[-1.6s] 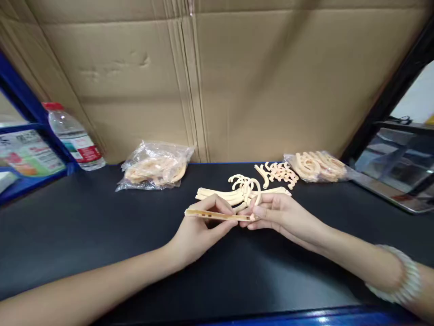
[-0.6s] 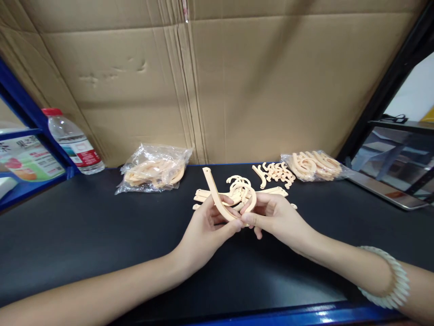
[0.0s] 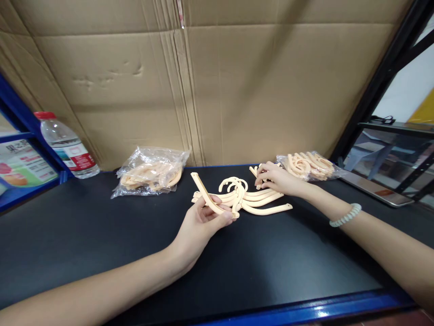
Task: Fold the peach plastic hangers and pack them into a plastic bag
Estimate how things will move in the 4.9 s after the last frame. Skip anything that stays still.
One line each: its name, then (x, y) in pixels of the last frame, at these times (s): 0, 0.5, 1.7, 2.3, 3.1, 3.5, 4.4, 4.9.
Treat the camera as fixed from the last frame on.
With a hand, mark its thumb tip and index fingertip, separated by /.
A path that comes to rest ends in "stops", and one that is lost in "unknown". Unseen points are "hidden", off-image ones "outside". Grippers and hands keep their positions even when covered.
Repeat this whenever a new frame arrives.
peach plastic hanger: (229, 213) (226, 211) (234, 219) (232, 222) (235, 190) (245, 214) (240, 205) (225, 182)
peach plastic hanger: (243, 205) (243, 205) (243, 205) (243, 205) (243, 205) (243, 205) (238, 199) (225, 178)
peach plastic hanger: (241, 199) (241, 199) (241, 199) (241, 199) (241, 199) (241, 199) (237, 195) (224, 174)
stack of peach plastic hangers: (239, 194) (239, 194) (239, 194) (239, 194) (239, 194) (239, 194) (235, 190) (223, 172)
peach hanger arm piece: (257, 174) (241, 179) (248, 194) (240, 192) (259, 193) (267, 217) (254, 211) (248, 197)
left hand: (235, 214)/(222, 204) (234, 215)/(218, 204) (239, 226)/(228, 211) (236, 226)/(226, 213) (206, 186)/(198, 185) (212, 220)/(206, 215) (220, 215)/(220, 195) (212, 188)/(212, 176)
right hand: (260, 183)/(256, 188) (264, 176)/(254, 176) (239, 219)/(236, 215) (238, 223)/(238, 219) (270, 194)/(271, 191) (279, 219)/(283, 215) (250, 211)/(249, 192) (230, 184)/(235, 172)

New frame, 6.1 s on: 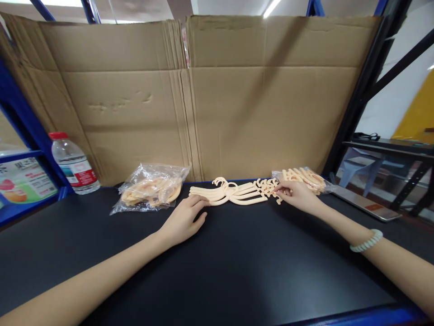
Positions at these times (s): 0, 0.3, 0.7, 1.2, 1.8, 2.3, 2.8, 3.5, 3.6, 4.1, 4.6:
notched peach hanger end piece: hidden hidden hidden hidden hidden hidden (278, 191) (276, 187) (269, 178) (281, 184) (278, 190)
left hand: (205, 213)/(213, 207) (205, 213)/(214, 207) (204, 213)/(210, 202) (189, 203)/(195, 194) (202, 210)/(211, 205) (202, 210)/(212, 203) (203, 212)/(211, 204) (205, 210)/(212, 211) (205, 210)/(211, 212) (207, 210)/(215, 208) (206, 210)/(213, 210)
right hand: (279, 192)/(275, 194) (284, 195)/(279, 195) (285, 200)/(279, 197) (287, 204)/(281, 202) (286, 202)/(278, 200) (279, 204)/(275, 203) (279, 201)/(276, 203) (278, 185)/(275, 189) (273, 191)/(276, 192) (271, 196)/(273, 195) (269, 199)/(271, 203)

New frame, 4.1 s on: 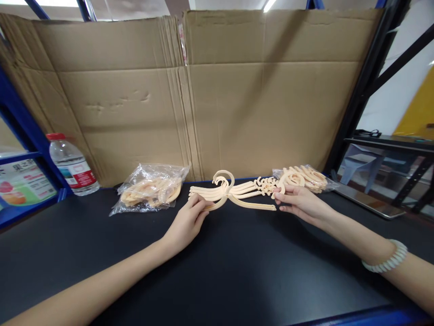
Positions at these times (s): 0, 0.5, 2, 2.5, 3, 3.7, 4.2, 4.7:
peach plastic hanger: (228, 196) (228, 199) (226, 193) (226, 219) stops
peach hanger arm piece: (252, 206) (250, 205) (250, 200) (252, 222) stops
notched peach hanger end piece: (282, 183) (280, 189) (281, 190) (286, 212) (288, 218) stops
left hand: (208, 210)/(215, 208) (206, 210)/(214, 210) (204, 213)/(210, 212) (198, 222)/(203, 228) (192, 223)/(193, 222) (196, 205)/(198, 205) (196, 208)/(199, 206) (202, 202)/(205, 199)
right hand: (273, 195)/(274, 194) (270, 198)/(272, 202) (274, 189)/(272, 190) (288, 209)/(286, 208) (289, 216)/(292, 215) (281, 199)/(285, 203) (280, 201)/(283, 205) (275, 190)/(267, 187)

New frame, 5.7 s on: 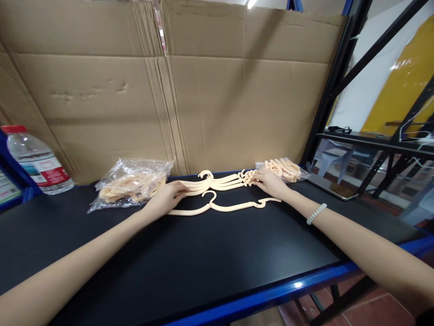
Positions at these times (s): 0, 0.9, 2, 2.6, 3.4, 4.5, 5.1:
peach plastic hanger: (210, 187) (205, 176) (209, 186) (211, 189) (213, 189) (212, 210) (217, 214)
notched peach hanger end piece: hidden (263, 172) (262, 172) (260, 179) (264, 180) (269, 180) (269, 211)
left hand: (187, 193)/(189, 194) (185, 196)/(192, 194) (186, 199)/(192, 198) (187, 200)/(192, 199) (188, 202)/(195, 201) (174, 216)/(181, 218) (184, 223)/(186, 220)
right hand: (254, 181)/(250, 184) (266, 164)/(263, 164) (254, 180)/(254, 180) (251, 190)/(256, 191) (253, 192)/(261, 186) (264, 184)/(260, 187) (263, 201)/(262, 198)

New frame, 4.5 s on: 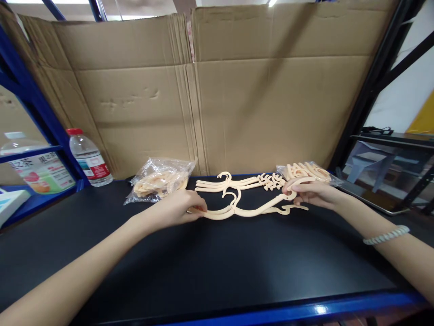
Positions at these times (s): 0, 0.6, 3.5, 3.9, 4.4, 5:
peach plastic hanger: (227, 188) (227, 188) (227, 188) (228, 185) (226, 187) (234, 179)
notched peach hanger end piece: (296, 184) (295, 217) (295, 213) stops
left hand: (199, 213)/(205, 215) (208, 221)/(210, 218) (204, 188)/(209, 188) (200, 189)/(206, 189) (200, 191)/(204, 192) (204, 194)/(205, 197)
right hand: (291, 189)/(286, 191) (289, 206)/(287, 203) unknown

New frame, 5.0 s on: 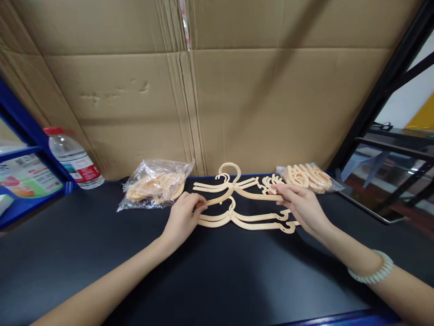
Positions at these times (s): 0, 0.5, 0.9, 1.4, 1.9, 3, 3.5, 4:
peach plastic hanger: (233, 187) (228, 194) (231, 197) (234, 200) (233, 201) (233, 213) (235, 232) (234, 225)
notched peach hanger end piece: (274, 188) (282, 176) (282, 183) (280, 186) (283, 186) (307, 191) (303, 230) (290, 226)
right hand: (277, 187)/(272, 188) (278, 191)/(277, 186) (276, 195)/(276, 197) (275, 197)/(278, 200) (274, 198)/(281, 198) (300, 193)/(304, 203) (310, 219)/(314, 223) (278, 241)/(264, 218)

